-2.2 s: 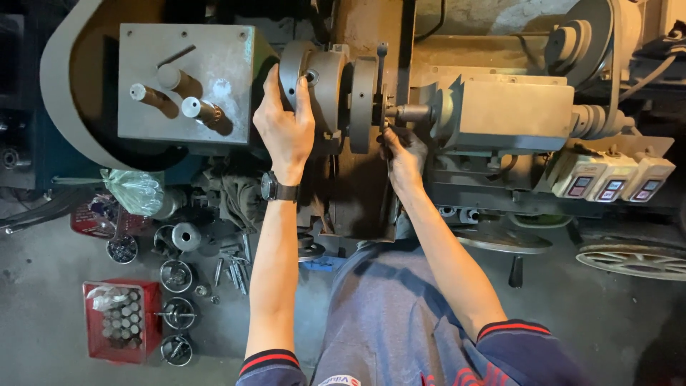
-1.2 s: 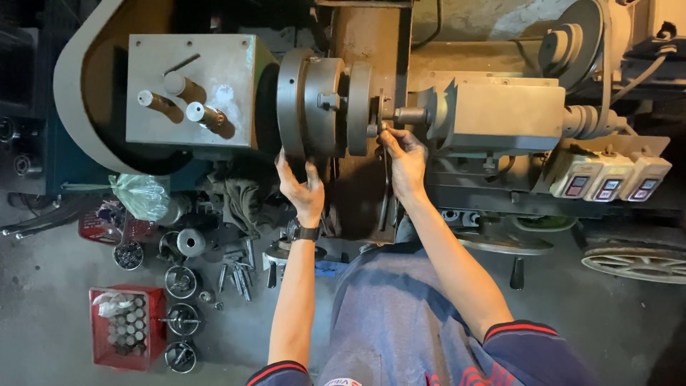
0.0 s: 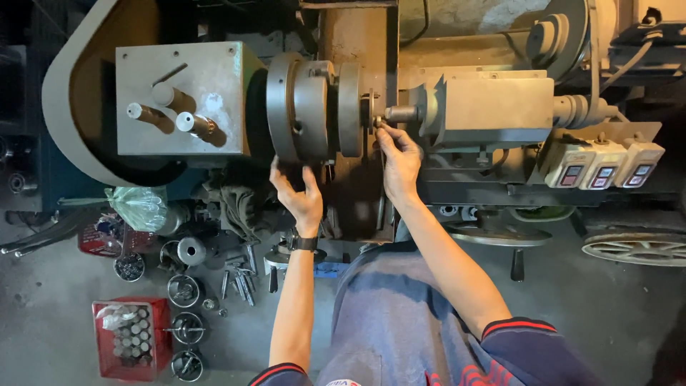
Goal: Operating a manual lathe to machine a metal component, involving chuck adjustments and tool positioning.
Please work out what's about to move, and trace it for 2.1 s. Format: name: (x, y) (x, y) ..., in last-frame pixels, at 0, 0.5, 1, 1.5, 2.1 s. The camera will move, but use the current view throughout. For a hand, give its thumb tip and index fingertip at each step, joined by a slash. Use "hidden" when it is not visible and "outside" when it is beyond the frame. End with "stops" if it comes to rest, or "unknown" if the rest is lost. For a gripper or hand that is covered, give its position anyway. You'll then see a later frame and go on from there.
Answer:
silver combination wrench: (382, 182) (384, 181) (370, 199) (366, 207) (366, 207)
dark T-handle chuck key: hidden hidden hidden (381, 215) (392, 227)
small metal handwheel with crank: (287, 257) (287, 257) (287, 257) (287, 257) (272, 269)
left hand: (301, 166)/(275, 155) (290, 92)/(265, 76) (293, 70)/(272, 71) (292, 130)/(267, 117) (272, 281)/(263, 281)
right hand: (379, 130)/(380, 127) (377, 135)/(379, 133) (367, 175)/(371, 172) (372, 182)/(377, 166) (401, 226)/(402, 220)

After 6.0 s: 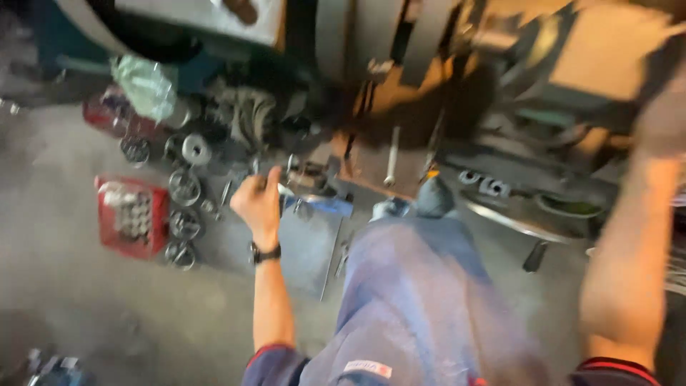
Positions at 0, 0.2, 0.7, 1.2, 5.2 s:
round metal lathe chuck: (370, 38) (374, 4) (372, 1) (369, 27) (369, 27)
left hand: (274, 172)/(272, 181) (371, 15)/outside outside (324, 70)/(309, 47) (299, 157)/(279, 147)
right hand: outside/(681, 45) outside outside outside outside

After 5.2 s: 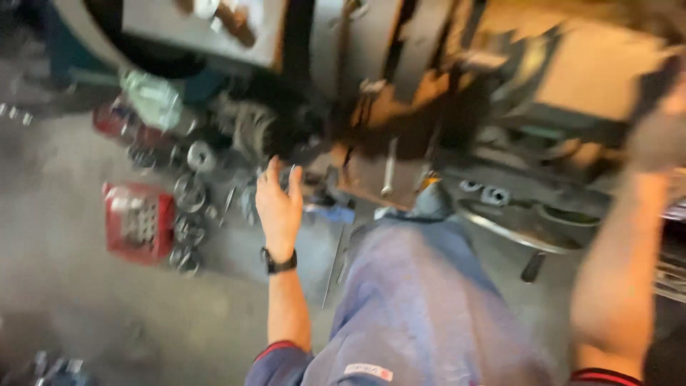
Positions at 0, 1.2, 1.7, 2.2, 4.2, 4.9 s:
round metal lathe chuck: (370, 48) (370, 48) (370, 48) (370, 48) (370, 48) (380, 24)
left hand: (299, 171)/(280, 161) (286, 192)/(267, 183) (278, 191)/(276, 191) (282, 183)/(258, 185) (285, 179)/(259, 179) outside

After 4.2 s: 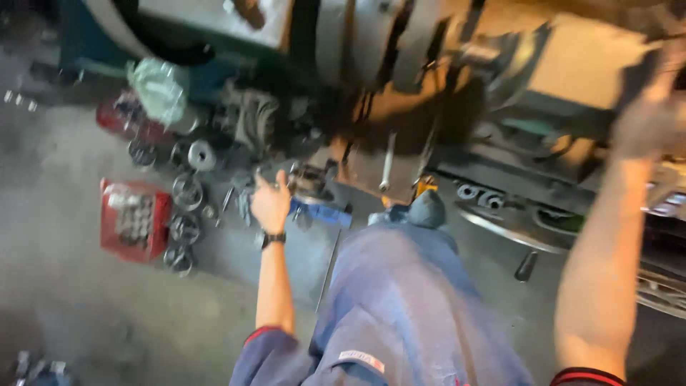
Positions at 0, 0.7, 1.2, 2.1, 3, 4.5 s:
round metal lathe chuck: (370, 41) (381, 20) (378, 23) (378, 23) (373, 21) (390, 20)
left hand: (282, 173)/(256, 173) outside (276, 177)/(252, 180) (282, 172)/(260, 168) (340, 86)/(317, 65) outside
right hand: (673, 51)/(636, 83) outside outside outside outside outside

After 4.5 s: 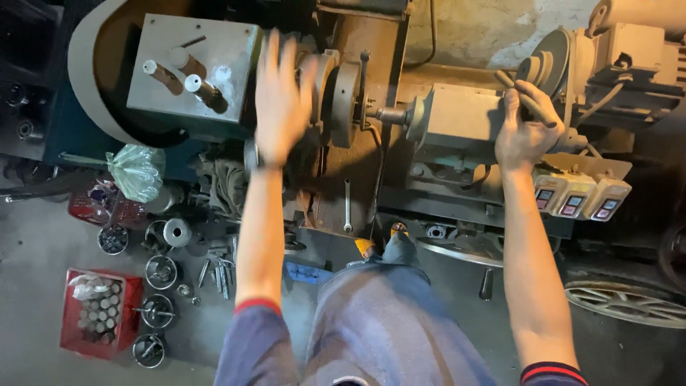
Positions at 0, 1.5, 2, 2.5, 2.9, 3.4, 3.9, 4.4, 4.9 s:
small metal handwheel with crank: (290, 246) (280, 244) (296, 246) (296, 246) (296, 246) (282, 242) (275, 229) stops
left hand: (311, 64)/(294, 42) (247, 241)/(254, 251) (289, 132)/(283, 112) (290, 84)/(273, 69) (252, 230)/(236, 228) (250, 241)/(253, 245) (309, 43)/(285, 24) (291, 124)/(267, 108) (301, 51)/(285, 38)
right hand: (514, 88)/(516, 84) (513, 90)/(517, 86) (515, 87)/(519, 84) (516, 89)/(519, 84) (517, 90)/(520, 86) (513, 89)/(518, 86) (515, 90)/(517, 85) (519, 88)/(521, 85) (532, 83)/(526, 78)

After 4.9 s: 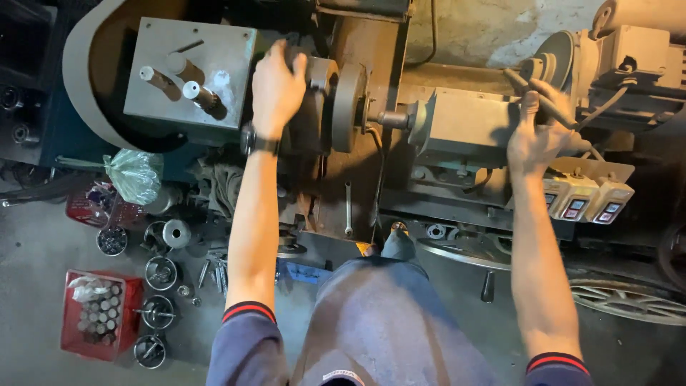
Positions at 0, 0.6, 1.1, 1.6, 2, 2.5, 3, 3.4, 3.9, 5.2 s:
dark T-handle chuck key: (541, 100) (395, 14) (482, 35) (507, 61) (515, 59) (507, 61) (513, 60) (509, 59) (511, 45) (522, 64)
left hand: (301, 55)/(284, 41) (300, 50)/(278, 50) (296, 61)/(277, 58) (283, 160)/(265, 148) (301, 50)/(286, 50) (287, 183)/(279, 171) (296, 64)/(277, 54) (295, 160)/(275, 143) (301, 49)/(286, 59) (293, 168)/(285, 156)
right hand: (536, 90)/(530, 84) (390, 9)/(383, 12) (458, 35)/(461, 35) (493, 64)/(491, 65) (500, 60)/(499, 66) (490, 66)/(497, 74) (500, 63)/(500, 69) (494, 63)/(495, 69) (501, 33)/(488, 51) (512, 59)/(511, 76)

